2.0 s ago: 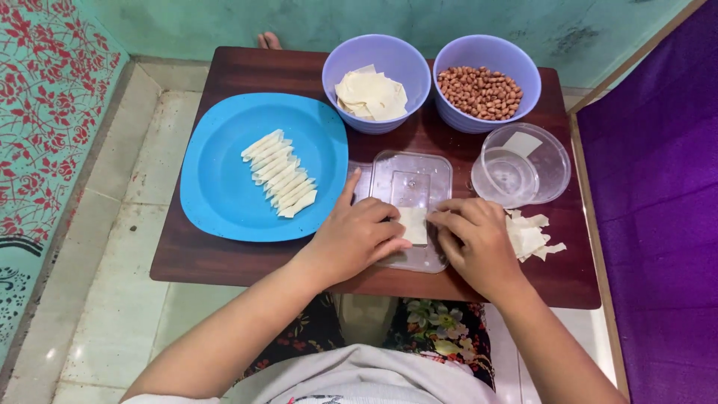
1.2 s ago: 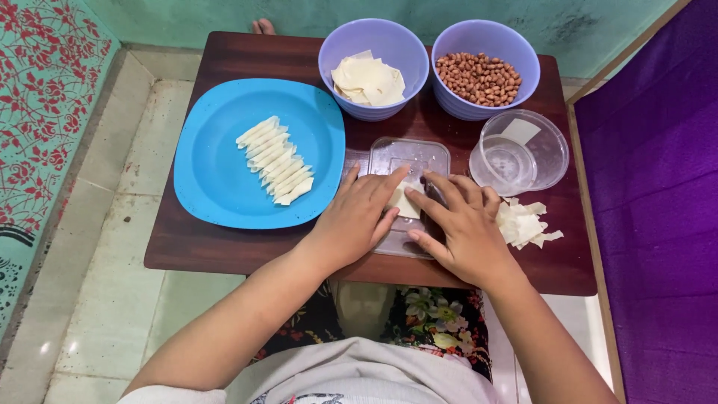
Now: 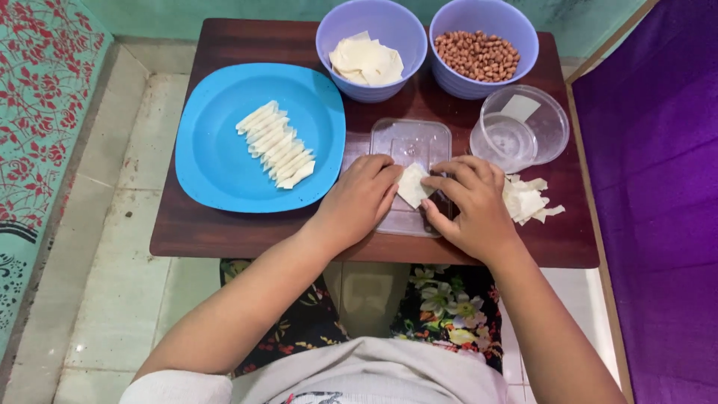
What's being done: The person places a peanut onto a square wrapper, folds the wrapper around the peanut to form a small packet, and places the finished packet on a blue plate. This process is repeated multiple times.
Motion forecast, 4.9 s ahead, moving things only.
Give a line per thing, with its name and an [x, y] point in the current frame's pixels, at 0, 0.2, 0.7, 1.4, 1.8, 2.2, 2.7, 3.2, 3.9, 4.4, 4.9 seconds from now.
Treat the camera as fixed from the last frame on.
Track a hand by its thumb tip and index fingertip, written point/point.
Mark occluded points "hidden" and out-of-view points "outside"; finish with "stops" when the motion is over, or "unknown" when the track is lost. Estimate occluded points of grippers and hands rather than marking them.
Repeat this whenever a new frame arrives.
square white pastry wrapper: [414, 185] [414, 184] [415, 182] [415, 180] [415, 180] [415, 178] [414, 175] [411, 177] [415, 173] [418, 168] [419, 169]
left hand: [396, 184]/[400, 171] [396, 185]/[400, 170] [393, 188]/[405, 170] [398, 186]/[405, 169] [400, 185]/[404, 168] [402, 186]/[406, 166] [403, 183]/[404, 159] [397, 187]/[401, 163] [402, 191]/[401, 165] [408, 196]/[406, 160] [412, 173]/[400, 152]
right hand: [424, 199]/[424, 182] [424, 200]/[423, 181] [424, 197]/[422, 177] [422, 198]/[421, 173] [424, 197]/[420, 172] [426, 196]/[422, 171] [425, 193]/[421, 166] [421, 197]/[424, 166] [426, 191]/[426, 160] [427, 186]/[426, 158] [428, 179]/[423, 157]

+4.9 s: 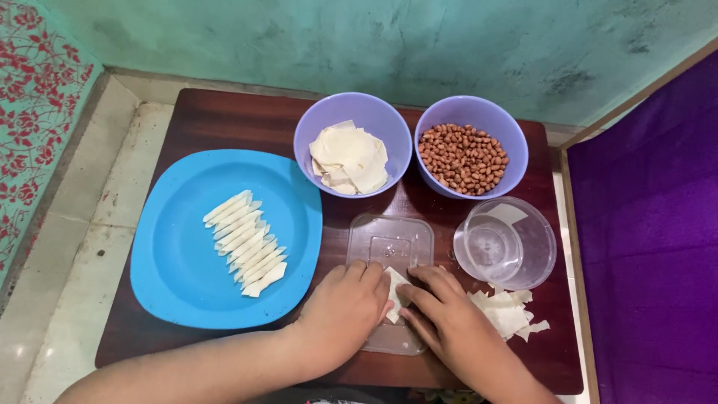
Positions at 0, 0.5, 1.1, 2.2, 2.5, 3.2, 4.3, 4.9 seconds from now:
square white pastry wrapper: [396, 293] [392, 295] [388, 291] [387, 302] [387, 302] [387, 302] [388, 279] [385, 253]
reddish-brown peanut: hidden hidden hidden hidden hidden hidden [394, 295] [387, 261]
left hand: [388, 298]/[377, 272] [387, 298]/[385, 269] [380, 293]/[378, 270] [445, 163]/[439, 158] [444, 157]/[446, 164] [434, 163]/[442, 167] [380, 307]/[376, 284] [385, 310]/[373, 255]
right hand: [403, 316]/[400, 290] [398, 305]/[399, 281] [396, 308]/[403, 294] [499, 190]/[485, 167] [468, 187]/[462, 174] [467, 190]/[463, 179] [399, 305]/[400, 296] [391, 269]/[393, 258]

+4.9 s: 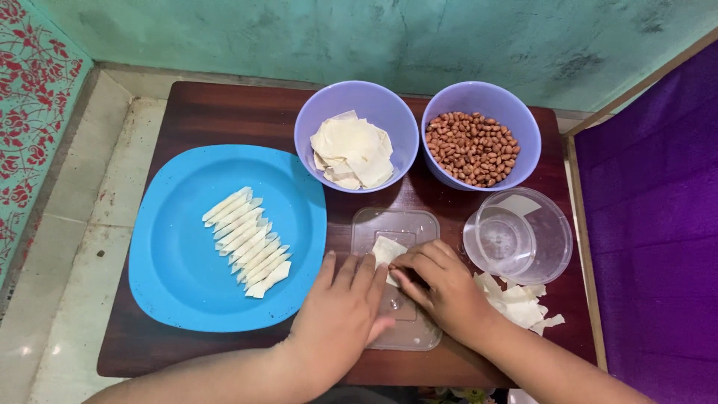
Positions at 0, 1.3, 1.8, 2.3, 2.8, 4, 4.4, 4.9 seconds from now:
square white pastry wrapper: [388, 257] [394, 271] [396, 263] [396, 261] stops
left hand: [390, 317]/[376, 260] [370, 285]/[395, 245] [382, 280]/[391, 260] [386, 283]/[388, 264] [387, 282]/[388, 265] [390, 277]/[388, 271] stops
right hand: [396, 275]/[397, 264] [403, 286]/[404, 276] [402, 288]/[400, 273] [401, 286]/[400, 274] [400, 300]/[404, 282] [401, 287]/[402, 271] stops

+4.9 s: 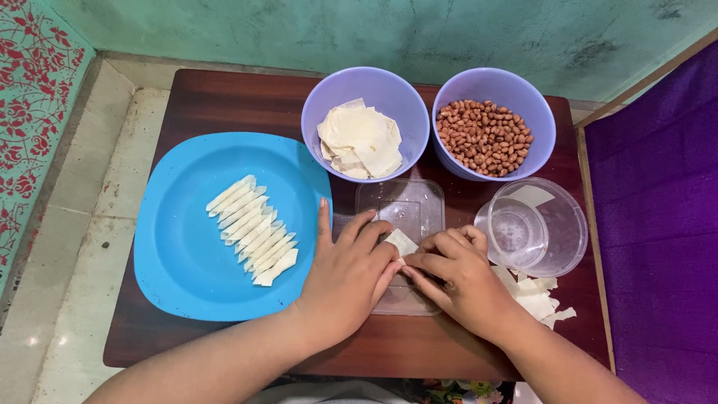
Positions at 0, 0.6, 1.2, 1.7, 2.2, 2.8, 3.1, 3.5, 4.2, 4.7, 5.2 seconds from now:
square white pastry wrapper: [401, 246] [403, 245] [401, 248] [399, 250] [401, 249] [401, 249] [400, 249] [401, 249] [402, 252] [409, 258] [407, 259]
right hand: [409, 275]/[406, 263] [409, 272]/[407, 262] [409, 274]/[410, 263] [409, 276]/[409, 266] [409, 278]/[408, 267] [410, 277]/[410, 267] [409, 273]/[409, 263] [409, 273]/[410, 262] [411, 272]/[411, 258] [485, 257]/[475, 245] [515, 227]/[514, 238]

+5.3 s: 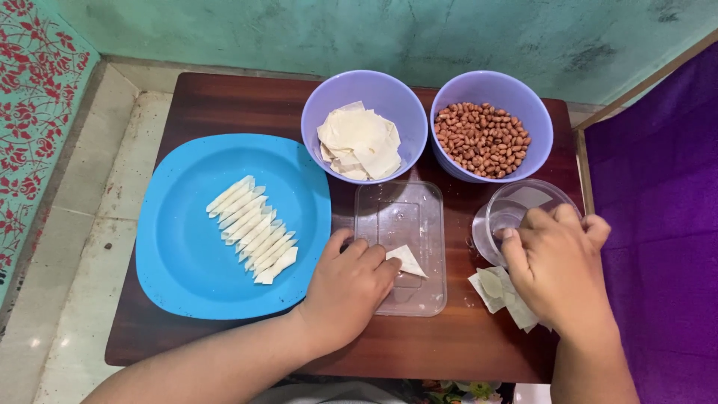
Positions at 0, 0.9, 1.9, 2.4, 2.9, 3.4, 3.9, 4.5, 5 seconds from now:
right hand: [508, 233]/[513, 252] [450, 269]/[429, 246] [434, 288]/[401, 262] [429, 284]/[412, 259] [425, 290]/[401, 259] [425, 285]/[409, 256] [412, 286]/[409, 262] [409, 277]/[411, 269] [407, 280]/[410, 264]

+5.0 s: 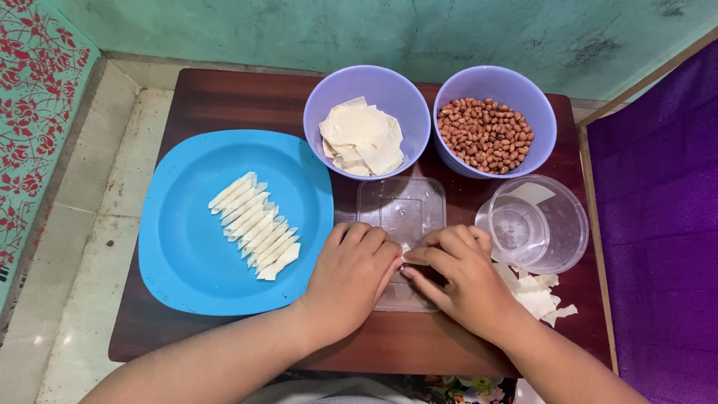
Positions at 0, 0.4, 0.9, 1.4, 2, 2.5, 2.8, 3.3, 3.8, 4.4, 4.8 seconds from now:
left hand: [399, 259]/[395, 252] [397, 257]/[396, 250] [397, 255]/[394, 249] [401, 257]/[394, 248] [401, 266]/[398, 252] [402, 267]/[402, 257] [402, 268]/[401, 261] [407, 271]/[404, 262] [405, 269]/[412, 257] [407, 271]/[409, 258] [408, 269]/[405, 260]

